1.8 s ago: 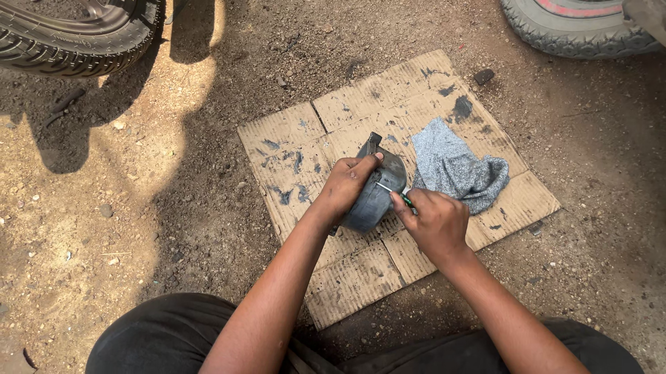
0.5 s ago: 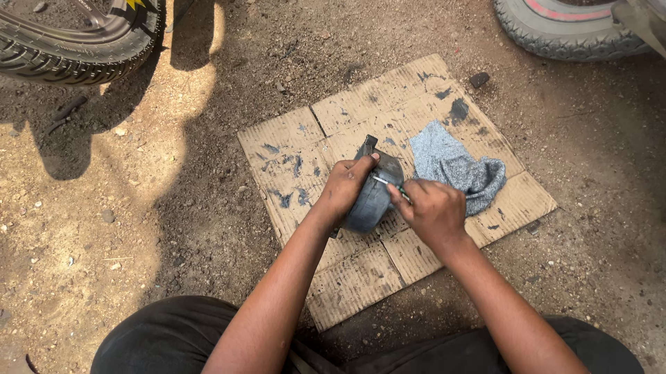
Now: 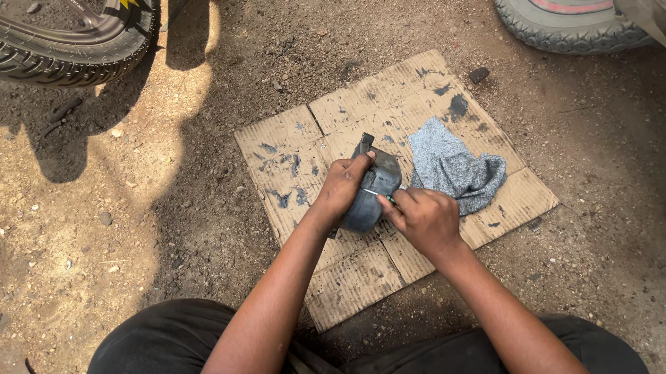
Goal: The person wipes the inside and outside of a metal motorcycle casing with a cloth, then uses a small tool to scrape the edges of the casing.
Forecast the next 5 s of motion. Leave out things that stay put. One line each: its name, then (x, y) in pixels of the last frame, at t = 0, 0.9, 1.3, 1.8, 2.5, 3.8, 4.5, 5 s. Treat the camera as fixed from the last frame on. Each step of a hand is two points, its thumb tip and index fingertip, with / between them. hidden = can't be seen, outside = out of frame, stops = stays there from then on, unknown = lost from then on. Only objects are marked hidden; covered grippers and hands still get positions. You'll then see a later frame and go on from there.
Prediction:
small green-handled screwdriver: (389, 201) (397, 204) (405, 197) (396, 202) (404, 192) (401, 193) (393, 206) (402, 192)
right hand: (381, 200)/(399, 202) (387, 203)/(405, 205) (396, 197)/(413, 201) (389, 202)/(409, 212) (395, 194)/(412, 199) (393, 195)/(409, 202) (385, 204)/(401, 209) (391, 197)/(407, 208)

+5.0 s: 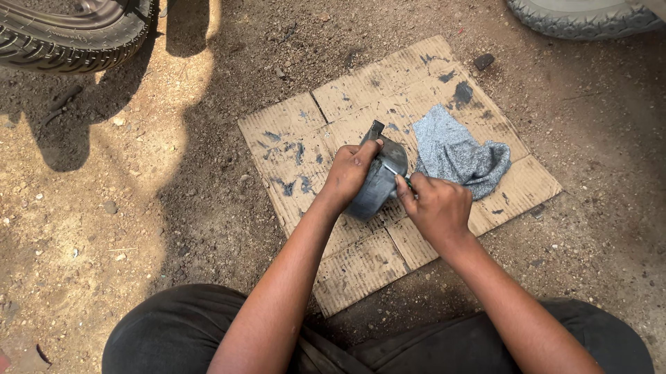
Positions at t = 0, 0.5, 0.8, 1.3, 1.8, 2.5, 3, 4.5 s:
dark gray metal motorcycle casing: (377, 178) (376, 180) (373, 186) (379, 189) (378, 191) (377, 196) (378, 191) (375, 191)
small green-handled screwdriver: (405, 180) (412, 177) (419, 173) (417, 179) (417, 181) (419, 187) (418, 183) (410, 187)
left hand: (376, 141)/(383, 167) (377, 145)/(386, 169) (377, 159)/(380, 180) (382, 168)/(376, 188) (382, 170)/(375, 190) (382, 174)/(378, 192) (380, 168)/(375, 189) (377, 169)/(380, 186)
right hand: (394, 184)/(410, 195) (412, 181)/(419, 175) (422, 178)/(412, 170) (411, 184)/(409, 183) (409, 186)/(415, 186) (412, 192)/(418, 192) (416, 186)/(418, 187) (411, 191)/(411, 189)

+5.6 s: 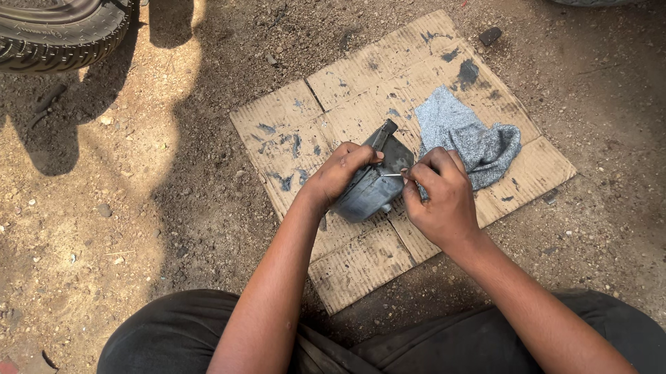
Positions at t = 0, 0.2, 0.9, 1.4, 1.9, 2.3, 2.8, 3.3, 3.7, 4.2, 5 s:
small green-handled screwdriver: (411, 175) (414, 167) (411, 174) (410, 172) (406, 175) (406, 180) (404, 182) (401, 183) (398, 183) (396, 183) (439, 164)
right hand: (413, 182)/(414, 180) (415, 175)/(417, 174) (413, 181)/(414, 180) (408, 180)/(408, 175) (405, 184)/(407, 179) (406, 193)/(404, 184) (409, 198)/(402, 187) (402, 195)/(402, 179) (392, 202)/(395, 184) (393, 202)/(394, 186) (432, 165)/(426, 154)

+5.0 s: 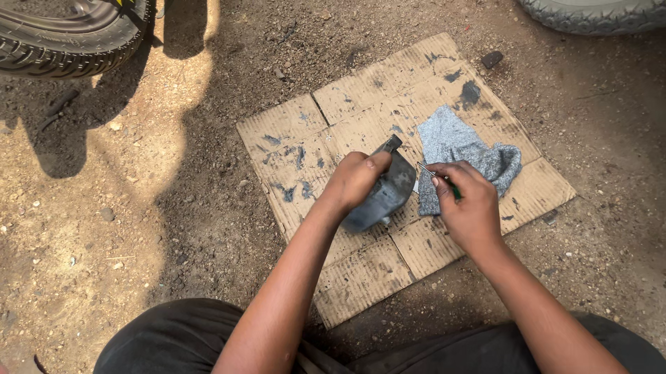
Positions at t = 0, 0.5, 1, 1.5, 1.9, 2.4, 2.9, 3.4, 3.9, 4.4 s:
dark gray metal motorcycle casing: (381, 190) (381, 188) (371, 167) (389, 174) stops
small green-handled screwdriver: (442, 180) (457, 169) (433, 199) (435, 180) (423, 176) (389, 216) (398, 204) (396, 208) (396, 211) (403, 205)
left hand: (386, 160)/(380, 186) (380, 154)/(364, 181) (362, 141)/(355, 166) (375, 166)/(371, 184) stops
right hand: (436, 180)/(430, 169) (451, 169)/(437, 149) (424, 216)/(423, 181) (426, 181)/(428, 173) (415, 175)/(417, 180) (384, 216)/(384, 216) (390, 204)/(392, 198) (390, 208)/(390, 201) (389, 211)/(390, 212) (393, 202)/(396, 204)

